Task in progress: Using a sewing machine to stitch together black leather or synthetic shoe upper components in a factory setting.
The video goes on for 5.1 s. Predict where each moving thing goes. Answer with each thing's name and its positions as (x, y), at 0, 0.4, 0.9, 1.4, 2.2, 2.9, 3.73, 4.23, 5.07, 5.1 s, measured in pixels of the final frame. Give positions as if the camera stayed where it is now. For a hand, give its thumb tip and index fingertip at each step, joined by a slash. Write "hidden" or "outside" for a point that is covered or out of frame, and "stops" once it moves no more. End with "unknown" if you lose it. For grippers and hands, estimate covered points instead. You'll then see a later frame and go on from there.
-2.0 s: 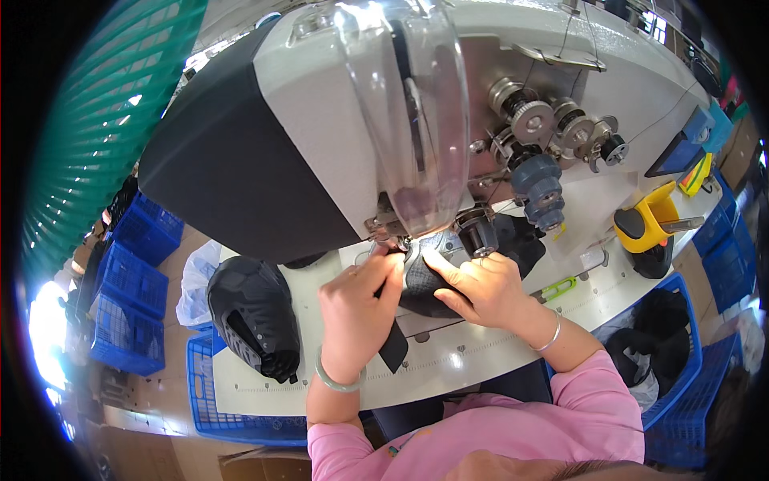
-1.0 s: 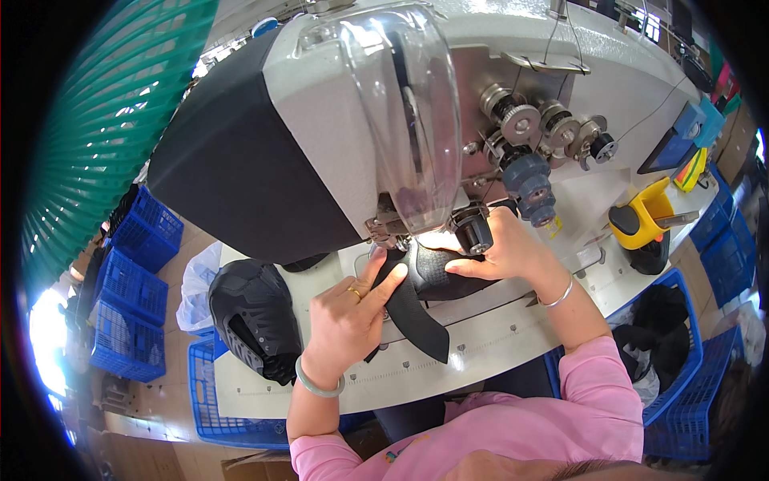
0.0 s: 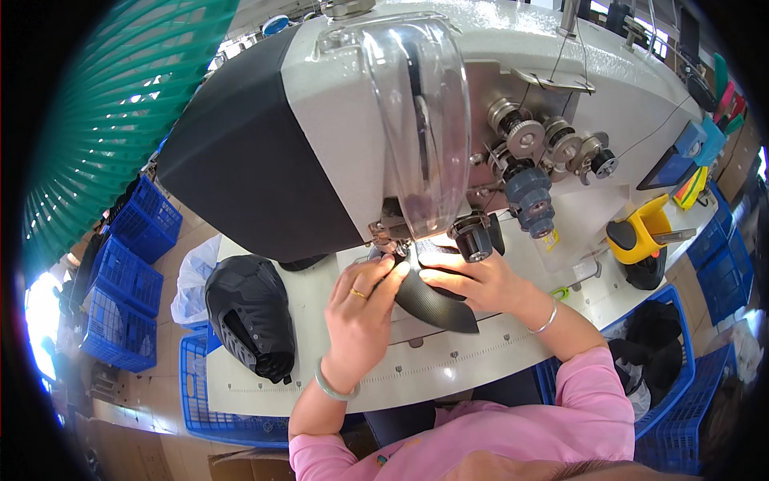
black shoe upper: (445, 259) (437, 261) (436, 259) (442, 258) (440, 262) (445, 263) (442, 265) (445, 274) stops
curved black toe strip: (427, 303) (434, 303) (438, 301) (432, 292) (432, 284) (431, 289) (419, 283) (423, 292) stops
right hand: (445, 287)/(425, 277) (446, 302)/(430, 287) (447, 293)/(436, 278) (445, 283)/(430, 275) (446, 285)/(431, 271) (443, 295)/(423, 272) (437, 299)/(423, 281) (437, 303)/(420, 285) (440, 298)/(418, 282) (440, 298)/(417, 281)

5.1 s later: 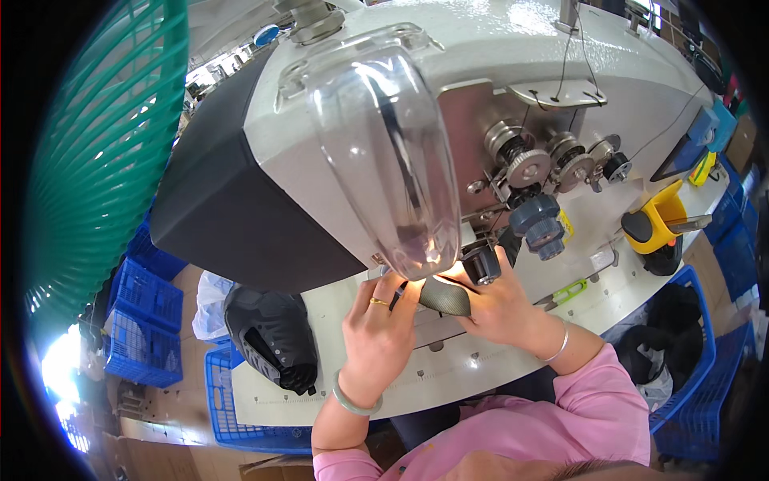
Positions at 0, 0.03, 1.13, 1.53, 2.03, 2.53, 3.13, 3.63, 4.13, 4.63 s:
left hand: (405, 304)/(418, 283) (405, 304)/(417, 284) (405, 302)/(414, 283) (405, 299)/(412, 285) (404, 288)/(411, 272) (398, 303)/(415, 284) stops
right hand: (456, 302)/(431, 289) (456, 302)/(431, 288) (459, 311)/(437, 294) (456, 308)/(437, 293) (435, 307)/(427, 287) (451, 316)/(434, 295) (453, 310)/(438, 294) (447, 311)/(435, 289) (437, 317)/(425, 297) (451, 310)/(436, 288)

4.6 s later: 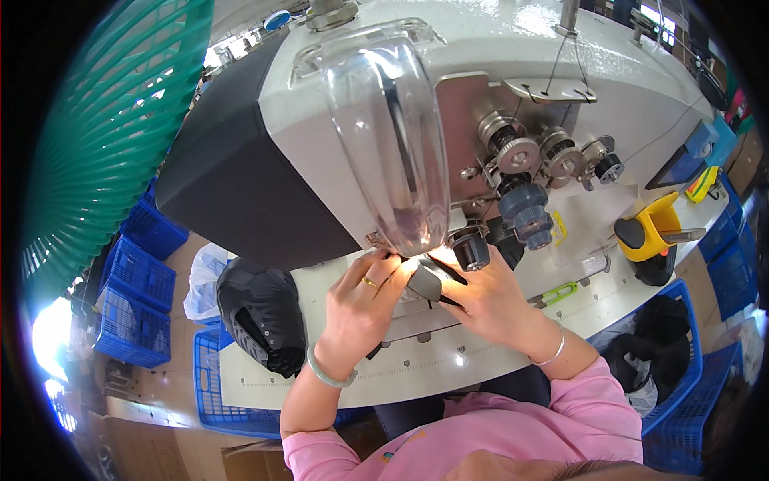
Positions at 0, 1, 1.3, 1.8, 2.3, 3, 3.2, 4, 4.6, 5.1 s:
black shoe upper: (452, 269) (469, 259) (468, 260) (473, 259) (478, 261) (475, 270) (475, 270) (472, 265) (470, 260) (461, 257)
curved black toe strip: (422, 283) (419, 280) (417, 278) (414, 275) (414, 271) (411, 266) (410, 266) (407, 260) stops
left hand: (391, 288)/(407, 267) (391, 288)/(404, 269) (392, 287)/(403, 268) (390, 283)/(404, 267) (392, 283)/(405, 262) (398, 284)/(408, 269) (396, 282)/(407, 266) (395, 274)/(400, 263) (393, 267)/(400, 258) (397, 272)/(403, 261)
right hand: (441, 302)/(428, 279) (445, 297)/(433, 281) (440, 295)/(432, 278) (439, 303)/(426, 280) (426, 306)/(422, 280) (446, 289)/(436, 258) (441, 289)/(433, 258) (433, 287)/(432, 257) (433, 273)/(439, 258) (436, 249)/(454, 237)

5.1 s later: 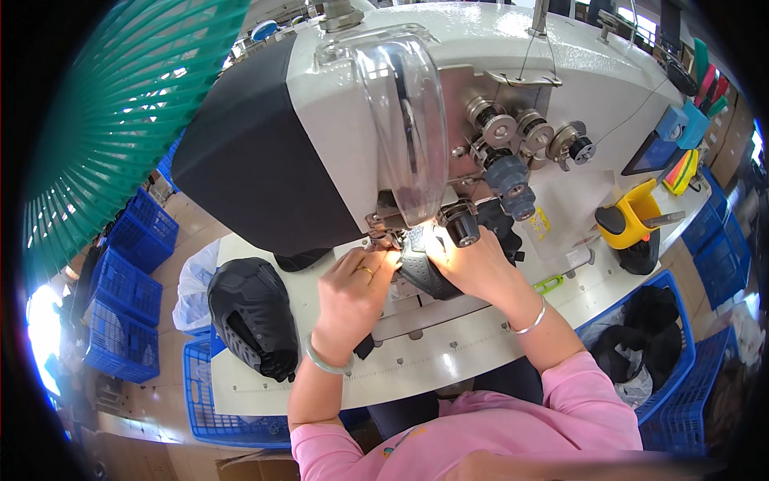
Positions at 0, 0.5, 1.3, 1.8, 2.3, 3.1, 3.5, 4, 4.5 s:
black shoe upper: (449, 253) (437, 248) (399, 246) (380, 238) (316, 251) (418, 364) (421, 362) (413, 361) (364, 370)
curved black toe strip: (394, 255) hidden hidden hidden hidden (408, 306) (410, 304) (406, 307) (328, 319)
left hand: (388, 268)/(393, 257) (394, 269)/(398, 265) (363, 242)/(356, 253) (358, 228)/(358, 217) (278, 195)/(269, 177) (389, 312)/(401, 329) (401, 310)/(409, 321) (395, 320)/(406, 320) (321, 342)/(315, 320)
right hand: (424, 246)/(441, 235) (422, 235)/(422, 224) (437, 264)/(426, 246) (441, 247)/(434, 237) (452, 230)/(441, 215) (418, 301)/(404, 319) (422, 294)/(418, 319) (421, 297)/(413, 319) (408, 318)/(394, 319)

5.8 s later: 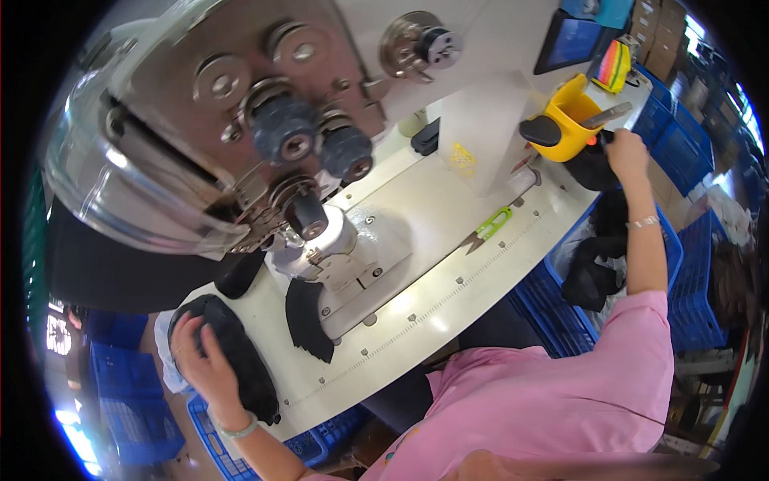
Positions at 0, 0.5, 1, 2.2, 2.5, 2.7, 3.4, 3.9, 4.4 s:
black shoe upper: (226, 356) (210, 367) stops
black shoe upper: (594, 166) (448, 317) (354, 260) (352, 265) (350, 260) (349, 254) (346, 258) (341, 251) (369, 238)
curved black toe strip: (305, 319) (310, 301) (257, 303) (280, 289) (281, 286) (286, 284) (282, 296) (283, 288) (298, 327)
left hand: (204, 331)/(197, 322) (324, 300)/(304, 276) (290, 304)/(267, 271) (319, 292)/(314, 265) (319, 290)/(314, 262) (322, 289)/(316, 260) (315, 283)/(310, 263) (314, 279)/(309, 257) (307, 272)/(302, 255)
right hand: (612, 146)/(616, 143) (499, 275)/(466, 273) (403, 268)/(373, 266) (404, 251)/(361, 253) (404, 240)/(362, 247) (404, 236)/(362, 245) (395, 238)/(354, 250) (390, 231)/(353, 239) (362, 280)/(334, 247)

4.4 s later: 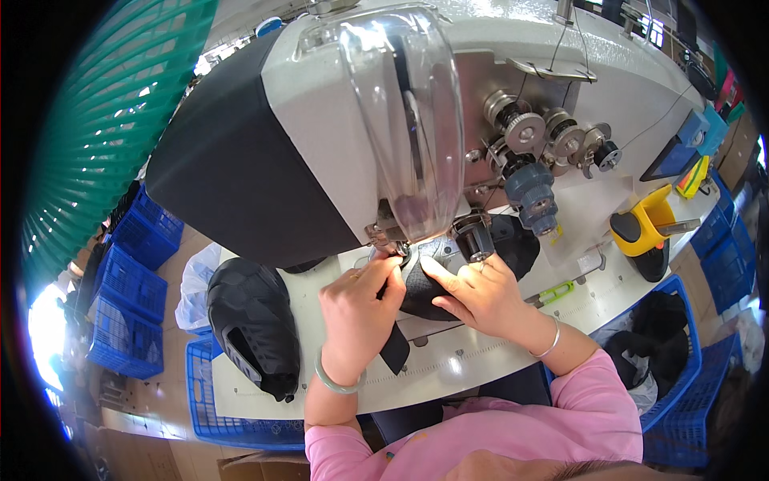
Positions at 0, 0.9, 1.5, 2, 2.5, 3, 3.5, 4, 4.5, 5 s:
black shoe upper: (466, 269) (457, 271) (449, 266) (449, 259) (437, 266) (437, 264) (440, 259) (441, 259) (443, 260) (445, 269)
curved black toe strip: (392, 327) (391, 322) (422, 316) (431, 311) (435, 286) (441, 306) (441, 294) (437, 285) (436, 285) (420, 252)
left hand: (392, 279)/(394, 261) (373, 311)/(392, 275) (381, 305)/(406, 273) (389, 298)/(405, 270) (392, 285)/(400, 268) (393, 296)/(408, 278) (392, 286)/(407, 267) (395, 288)/(405, 270) (393, 289)/(407, 265) (393, 277)/(392, 258)
right hand: (435, 303)/(426, 265) (437, 285)/(430, 260) (445, 271)/(449, 250) (448, 284)/(424, 270) (449, 305)/(424, 293) (448, 304)/(435, 286) (443, 287)/(430, 271) (453, 278)/(426, 269) (448, 279)/(432, 266) (451, 292)/(425, 277)

